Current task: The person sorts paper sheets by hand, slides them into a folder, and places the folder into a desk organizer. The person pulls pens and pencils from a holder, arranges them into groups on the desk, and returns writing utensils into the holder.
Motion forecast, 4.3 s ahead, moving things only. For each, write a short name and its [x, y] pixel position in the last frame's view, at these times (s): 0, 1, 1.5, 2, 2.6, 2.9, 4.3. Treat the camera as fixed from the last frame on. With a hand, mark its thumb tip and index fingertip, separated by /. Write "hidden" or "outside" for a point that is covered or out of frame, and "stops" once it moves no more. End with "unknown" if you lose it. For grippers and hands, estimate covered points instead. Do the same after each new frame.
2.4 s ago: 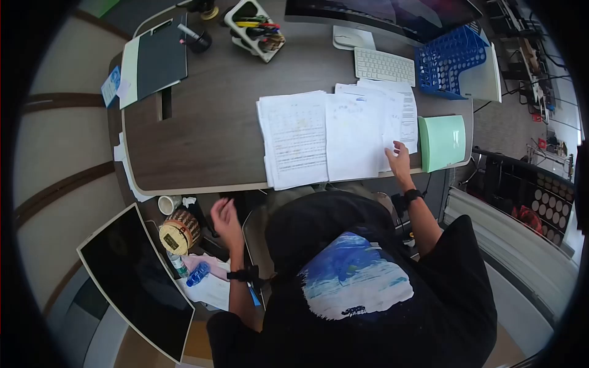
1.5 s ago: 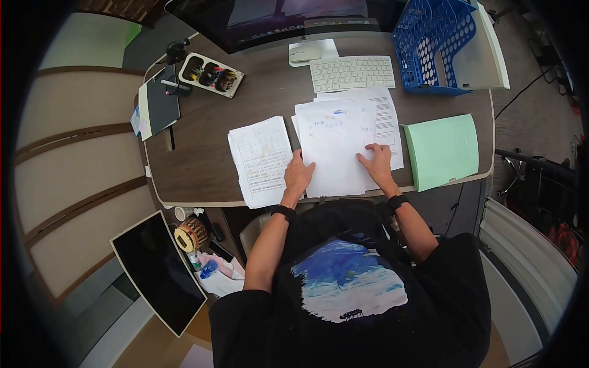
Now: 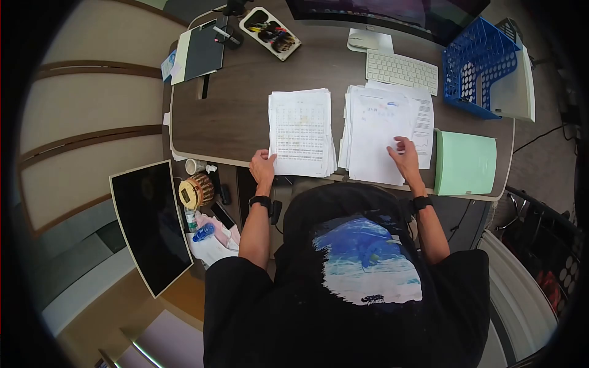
printed worksheet with orange marks: [300, 132] [307, 129] [309, 128] [305, 120] [305, 120] [305, 120] [299, 128]
loose untidy pile of white papers: [390, 132] [390, 132] [387, 133] [380, 131] [378, 134] [380, 136] [394, 133]
left hand: [276, 156]/[268, 152] [276, 149]/[277, 152] [290, 137]/[284, 131] [359, 121]/[343, 103] [362, 121]/[354, 107] [364, 126]/[368, 114] [275, 144]/[266, 135]
right hand: [389, 148]/[397, 138] [326, 144]/[332, 147] [409, 123]/[429, 120] [418, 138]/[421, 137] [410, 137]/[417, 135] [403, 142]/[410, 136] [323, 135]/[334, 136]

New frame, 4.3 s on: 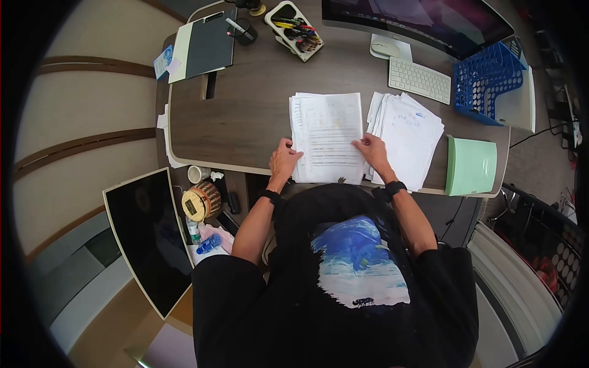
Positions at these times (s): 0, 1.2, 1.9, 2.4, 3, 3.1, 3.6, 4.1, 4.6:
printed worksheet with orange marks: [331, 138] [419, 147] hidden hidden hidden hidden hidden hidden hidden
sheet with handwritten list: hidden [365, 135] [412, 144] [416, 138] [416, 138] [416, 138] [416, 138] hidden hidden
sheet with floor plan drawing: hidden [346, 137] [346, 137] [356, 129] [347, 131] [345, 132] [358, 137] [411, 139] [411, 137]
left hand: [301, 154]/[290, 144] [309, 149]/[302, 145] [306, 153]/[301, 150] [311, 156]/[303, 154] [307, 158]/[300, 158] [307, 159]/[300, 159] [324, 164]/[322, 164] [309, 163]/[300, 161] [308, 162]/[310, 163]
right hand: [352, 146]/[362, 146] [379, 152]/[382, 152] [409, 154]/[418, 146] [362, 152]/[370, 149] [363, 147]/[372, 146] [364, 149]/[372, 148] [370, 148]/[376, 150] [428, 150]/[434, 150] [362, 149]/[366, 148]

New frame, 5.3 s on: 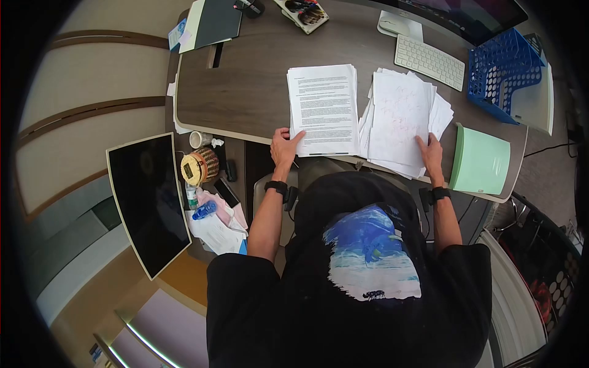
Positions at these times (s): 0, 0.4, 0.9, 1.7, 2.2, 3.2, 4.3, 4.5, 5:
sheet of printed paragraphs: [323, 110] [313, 111] [334, 112] [399, 117] stops
printout of orange and black photo: hidden hidden hidden [302, 111] [243, 100] [180, 76] [180, 76] hidden hidden
printout of colorful room photo: hidden hidden hidden hidden [319, 114] [308, 107] [268, 93] [250, 95] [243, 89]
left hand: [301, 135]/[288, 131] [295, 136]/[287, 134] [309, 142]/[307, 140] [289, 132]/[283, 133] [240, 122]/[238, 124] [285, 112]/[278, 107] [240, 98]/[241, 97] [228, 102]/[227, 101] [279, 111]/[276, 107]
right hand: [415, 139]/[423, 137] [388, 130]/[392, 122] [356, 121]/[368, 112] [405, 125]/[409, 118] [346, 135]/[360, 122] [329, 129]/[350, 123] [331, 127]/[330, 128] [328, 129]/[329, 127] [326, 131]/[330, 130]

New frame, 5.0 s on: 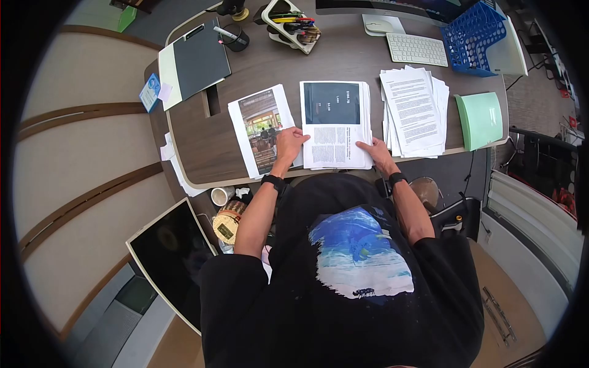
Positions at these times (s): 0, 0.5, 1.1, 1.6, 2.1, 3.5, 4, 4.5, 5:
article sheet with dark blue panel: [334, 124] [334, 125] [275, 125] [269, 124] [269, 124] hidden hidden hidden hidden
sheet with blue triangle logo: hidden hidden [335, 124] [335, 123] [334, 121] [269, 128] [259, 132] stops
sheet with table and grayscale photos: hidden hidden hidden hidden hidden [333, 119] [335, 118] [280, 124] [274, 128]
left hand: [309, 138]/[303, 135] [309, 137]/[304, 137] [254, 143]/[253, 142] [302, 139]/[295, 136] [312, 137]/[307, 136] [264, 141]/[255, 136] [312, 137]/[307, 135] [261, 147]/[260, 150] [259, 150]/[258, 152]
right hand: [357, 143]/[357, 141] [359, 141]/[357, 142] [361, 139]/[358, 141] stops

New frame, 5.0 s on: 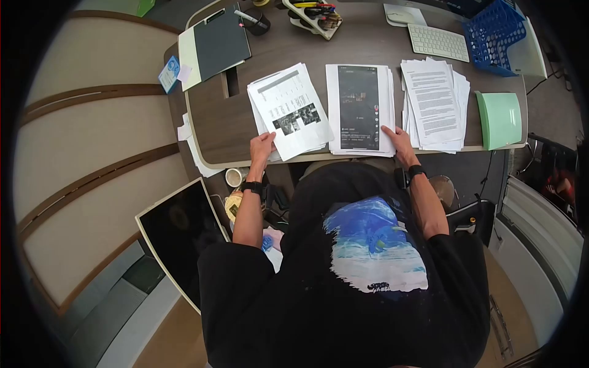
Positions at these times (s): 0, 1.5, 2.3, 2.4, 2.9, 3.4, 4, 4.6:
sheet with table and grayscale photos: [291, 111] [346, 104] [350, 107] stops
left hand: [274, 133]/[274, 135] [353, 132]/[352, 137] [376, 136]/[379, 144] [374, 140]/[376, 149] [331, 122]/[333, 117] [286, 182]/[332, 99] [279, 207]/[294, 152] [242, 231]/[286, 201]

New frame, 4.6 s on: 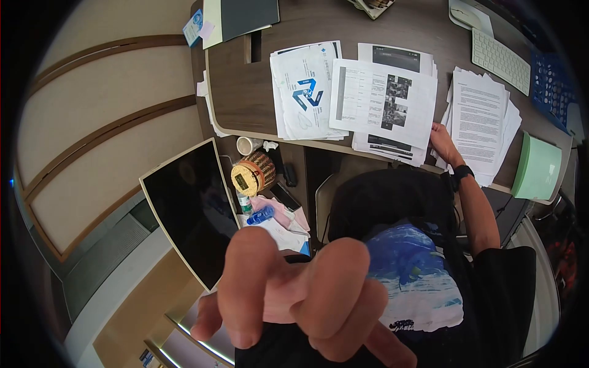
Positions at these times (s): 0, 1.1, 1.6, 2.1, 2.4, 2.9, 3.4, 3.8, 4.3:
left hand: [171, 317]/[209, 327] [326, 350]/[264, 284] outside/[263, 347] [220, 362]/[207, 328] [230, 348]/[215, 318] [227, 322]/[226, 281] [257, 363]/[241, 283] [296, 344]/[269, 283] [265, 327]/[255, 289]

